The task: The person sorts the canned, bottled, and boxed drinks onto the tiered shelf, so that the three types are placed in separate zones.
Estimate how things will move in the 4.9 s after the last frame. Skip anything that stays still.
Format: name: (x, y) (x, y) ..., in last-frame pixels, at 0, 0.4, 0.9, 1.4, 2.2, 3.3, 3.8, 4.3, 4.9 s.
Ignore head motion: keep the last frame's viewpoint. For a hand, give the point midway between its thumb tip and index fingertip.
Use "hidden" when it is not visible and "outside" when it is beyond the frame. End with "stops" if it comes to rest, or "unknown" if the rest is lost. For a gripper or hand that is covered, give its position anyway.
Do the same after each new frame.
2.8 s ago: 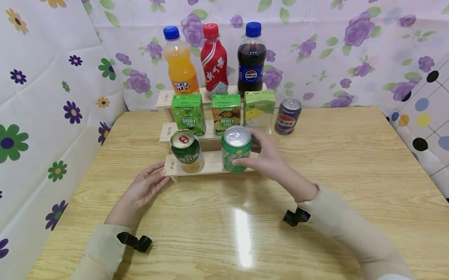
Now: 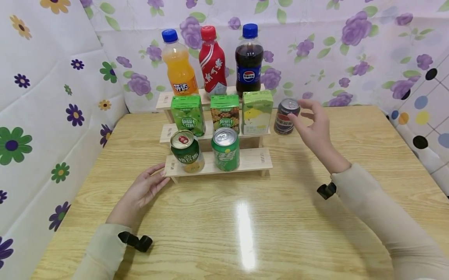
dark blue Pepsi can: (286, 117) (286, 117) (286, 117) (286, 116) (287, 123) (297, 143) (294, 142) (278, 146) hidden
right hand: (289, 109) (291, 107) (288, 109) (284, 110) (282, 117) (292, 136) (289, 137) (274, 142) unknown

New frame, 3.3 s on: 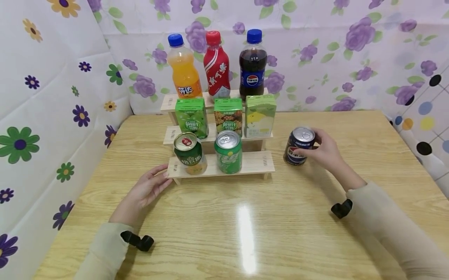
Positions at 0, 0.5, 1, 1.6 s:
dark blue Pepsi can: (300, 146) (296, 146) (280, 150) hidden
right hand: (295, 140) (292, 140) (276, 146) unknown

